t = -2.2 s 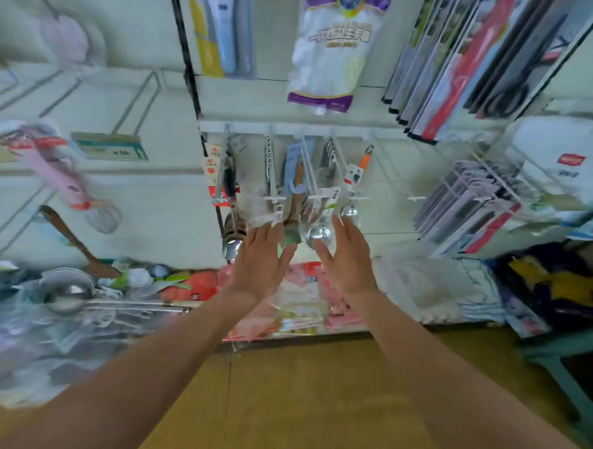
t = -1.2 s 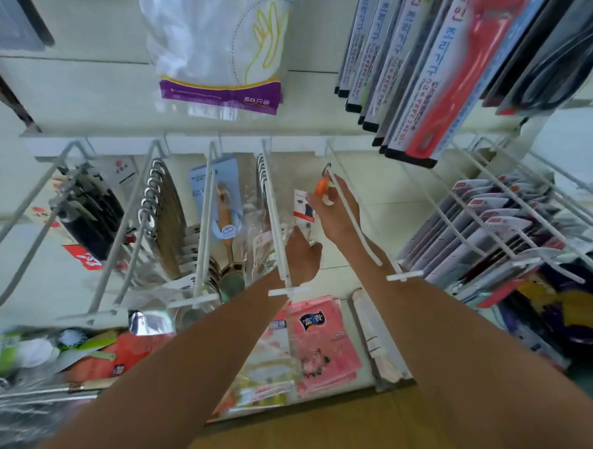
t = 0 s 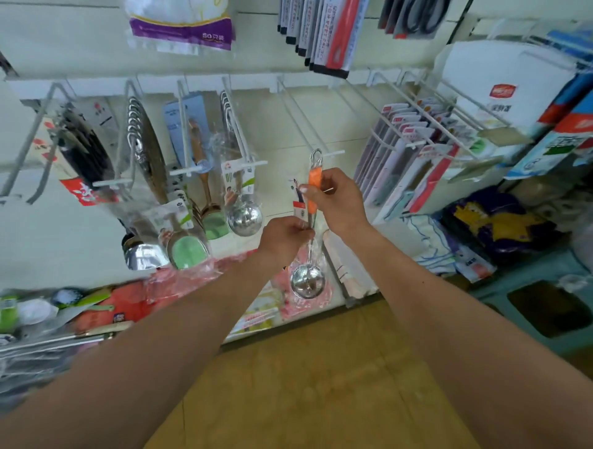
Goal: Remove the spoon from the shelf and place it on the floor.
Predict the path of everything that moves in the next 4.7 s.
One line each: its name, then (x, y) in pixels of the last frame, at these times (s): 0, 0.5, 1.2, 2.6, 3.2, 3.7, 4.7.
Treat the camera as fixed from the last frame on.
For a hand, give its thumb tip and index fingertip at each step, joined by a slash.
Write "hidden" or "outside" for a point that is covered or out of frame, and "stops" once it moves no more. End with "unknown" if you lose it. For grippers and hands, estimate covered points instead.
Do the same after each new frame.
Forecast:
orange-handled steel ladle: (310, 230) (251, 293) outside outside outside outside outside
left hand: (313, 232)/(312, 232) (256, 294)/(253, 298) outside outside outside unknown
right hand: (302, 187)/(313, 186) (234, 247)/(247, 244) outside outside outside outside (37, 297)/(56, 255)

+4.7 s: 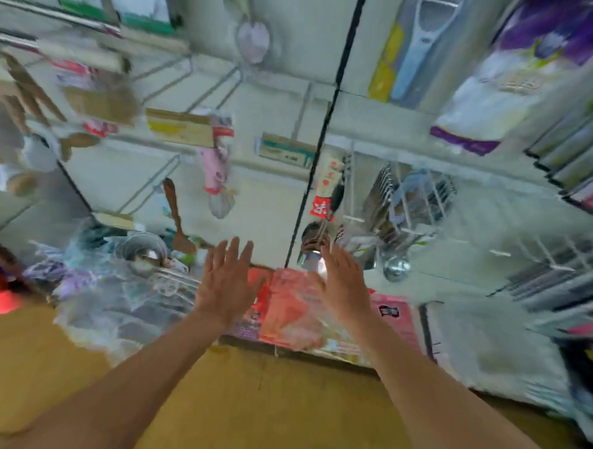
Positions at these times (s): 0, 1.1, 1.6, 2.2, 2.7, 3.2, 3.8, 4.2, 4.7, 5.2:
steel ladle in plastic wrap: (419, 236) (440, 236) (446, 258) (459, 328) (279, 322) outside outside outside outside outside
left hand: (266, 268)/(248, 239) (427, 248)/(423, 243) (434, 266)/(435, 263) (445, 329)/(446, 324) (284, 322)/(281, 319) outside outside outside outside outside
right hand: (312, 271)/(323, 249) (438, 215)/(443, 213) (445, 233)/(451, 230) (462, 286)/(470, 288) (274, 276)/(283, 273) outside outside outside outside outside

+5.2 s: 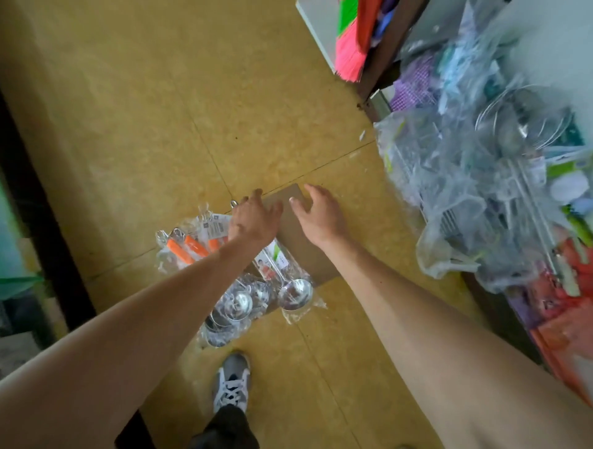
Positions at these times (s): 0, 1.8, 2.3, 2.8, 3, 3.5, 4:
left hand: (280, 198)/(259, 190) outside outside outside outside outside unknown

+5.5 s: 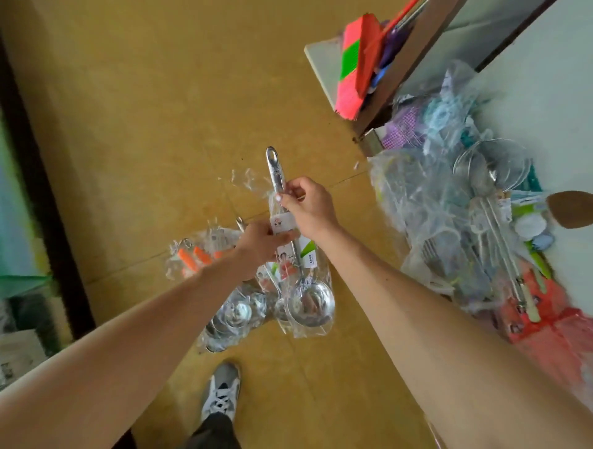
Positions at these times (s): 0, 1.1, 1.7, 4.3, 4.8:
steel ladle in plastic wrap: (293, 239) (263, 278) stops
left hand: (295, 236)/(291, 236) (246, 241)/(234, 238) (491, 231)/(463, 187) outside outside
right hand: (276, 195)/(284, 192) (265, 237)/(273, 226) (497, 241)/(509, 221) outside outside

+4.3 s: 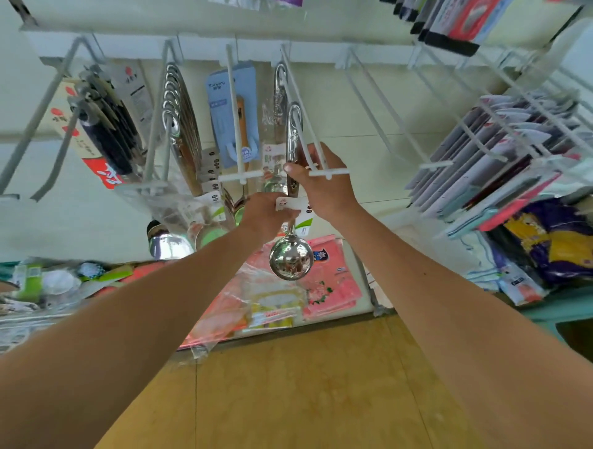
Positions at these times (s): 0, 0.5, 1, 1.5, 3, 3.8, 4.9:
shiny steel ladle with label: (293, 194) (308, 268) (135, 346) outside outside outside outside
left hand: (300, 217)/(296, 208) (313, 287)/(307, 281) (159, 355)/(160, 339) outside outside outside (29, 310)/(43, 275)
right hand: (290, 170)/(296, 164) (302, 238)/(314, 231) (97, 315)/(111, 297) outside outside outside (76, 268)/(131, 208)

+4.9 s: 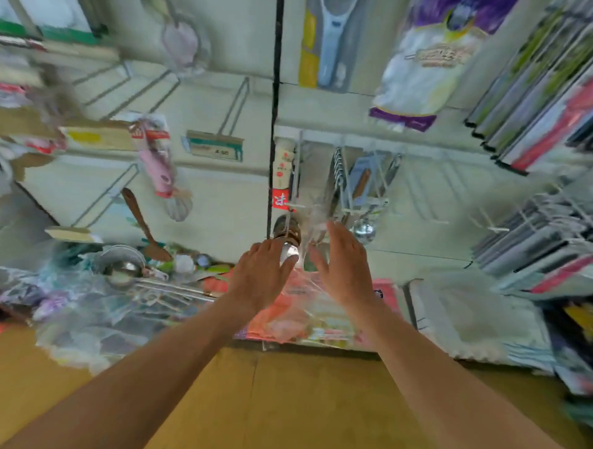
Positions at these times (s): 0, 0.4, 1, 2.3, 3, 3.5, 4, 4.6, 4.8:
steel ladle in plastic wrap: (377, 199) (377, 199) (383, 199) (405, 283) (224, 299) outside outside outside outside
left hand: (295, 255)/(285, 243) (379, 243)/(372, 234) (379, 210)/(369, 201) (407, 295)/(402, 289) (235, 311)/(224, 311) outside outside outside outside
right hand: (311, 242)/(328, 220) (389, 232)/(404, 221) (382, 176)/(393, 171) (410, 251)/(414, 249) (203, 267)/(211, 260) outside outside outside outside

